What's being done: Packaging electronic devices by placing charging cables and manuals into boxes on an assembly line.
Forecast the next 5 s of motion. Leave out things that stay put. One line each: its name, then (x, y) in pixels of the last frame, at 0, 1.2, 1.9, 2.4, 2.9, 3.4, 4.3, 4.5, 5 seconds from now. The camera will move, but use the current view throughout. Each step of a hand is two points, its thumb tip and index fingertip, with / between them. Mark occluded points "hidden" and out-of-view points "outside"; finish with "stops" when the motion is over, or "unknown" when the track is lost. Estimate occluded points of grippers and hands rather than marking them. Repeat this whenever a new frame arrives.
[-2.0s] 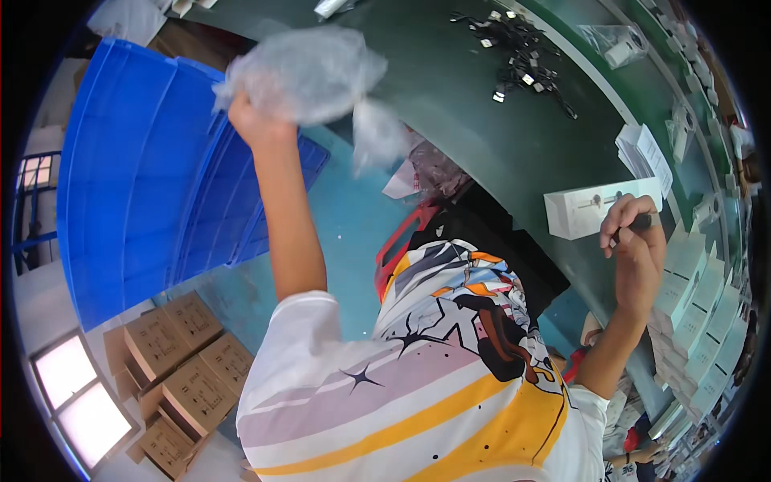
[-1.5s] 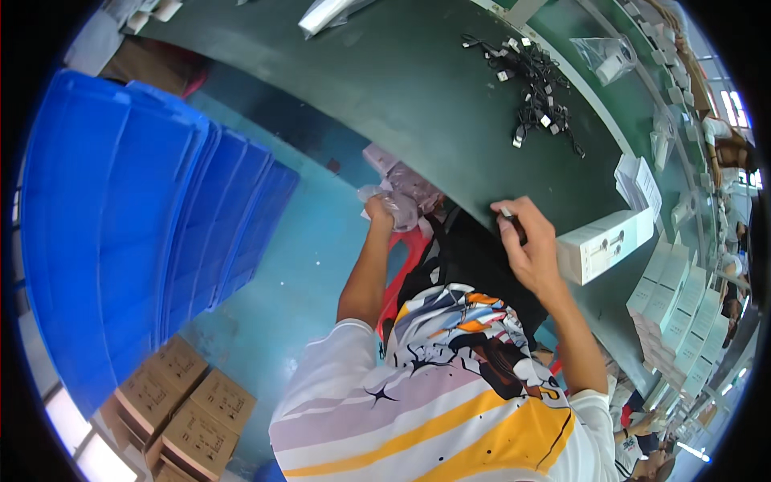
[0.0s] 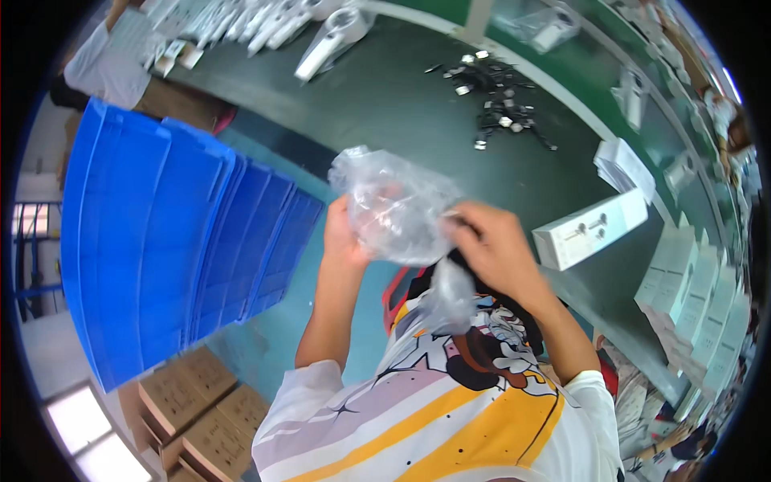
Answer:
clear plastic bag: (400, 214) (343, 153) (381, 45) stops
white product box: (589, 230) (589, 230) (589, 230) (589, 230) (589, 230) (589, 230) (568, 217) (575, 221) (572, 215)
coiled black charging cable: (464, 225) (537, 88) (682, 242) (658, 219) (651, 205) (654, 187) (625, 241) hidden hidden
white paper manual: (630, 165) (630, 165) (630, 165) (627, 175) (629, 175) (645, 179) hidden hidden hidden
left hand: (354, 193)/(381, 181) (307, 115)/(316, 102) (593, 161)/(608, 124) (607, 176)/(617, 164) (614, 168)/(614, 162) (627, 175)/(634, 172) (541, 235)/(586, 192) (548, 234)/(599, 196) (550, 213)/(603, 182)
right hand: (454, 228)/(451, 218) (524, 82)/(531, 92) (682, 234)/(669, 223) (666, 213)/(663, 203) (662, 207)/(657, 199) (666, 196)/(666, 188) (624, 246)/(624, 236) (613, 243)/(613, 232) (618, 245)/(618, 236)

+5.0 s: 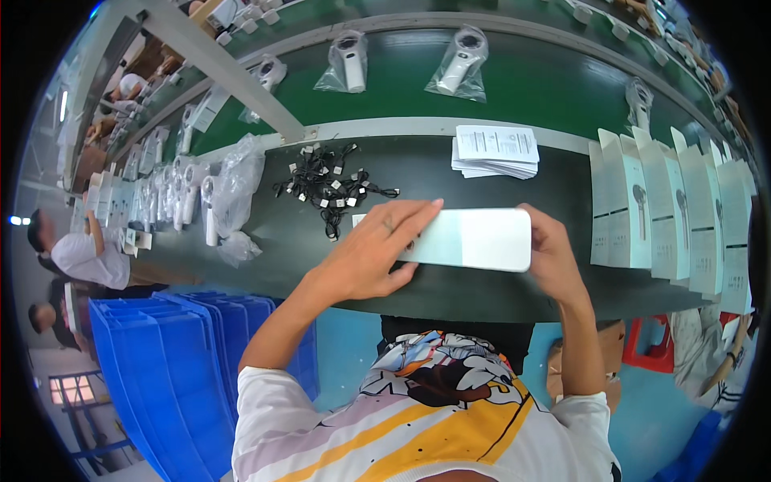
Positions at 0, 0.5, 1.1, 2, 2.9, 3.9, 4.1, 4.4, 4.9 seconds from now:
white product box: (443, 237) (471, 229) (393, 44) (316, 69) stops
coiled black charging cable: (383, 192) (383, 192) (383, 192) (547, 284) (509, 244) (546, 241) (544, 240) (543, 239) (545, 191)
white paper manual: (495, 143) (495, 143) (495, 143) (495, 143) (495, 143) (515, 145) stops
left hand: (405, 257)/(433, 196) (408, 257)/(442, 204) (406, 43)/(373, 24) (469, 158)/(474, 121) (480, 168)/(476, 141) (500, 160)/(507, 135) (497, 161)/(504, 130) (496, 161)/(504, 130) (500, 163)/(499, 151)
right hand: (511, 235)/(504, 227) (475, 235)/(468, 214) (425, 202)/(424, 191) (522, 303)/(533, 262) (518, 249)/(529, 235) (546, 245)/(552, 237) (544, 244)/(550, 236) (543, 242)/(549, 235) (543, 200)/(544, 192)

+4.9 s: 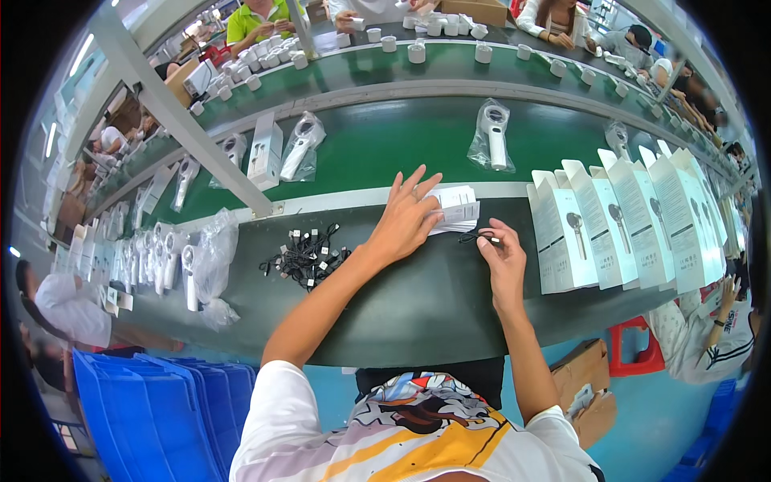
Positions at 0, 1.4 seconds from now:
white product box: (564, 235) (420, 297)
coiled black charging cable: (479, 235) (554, 316)
white paper manual: (451, 201) (519, 331)
left hand: (438, 218)/(435, 208) (464, 282)/(481, 279)
right hand: (482, 244)/(482, 237) (560, 320)/(559, 304)

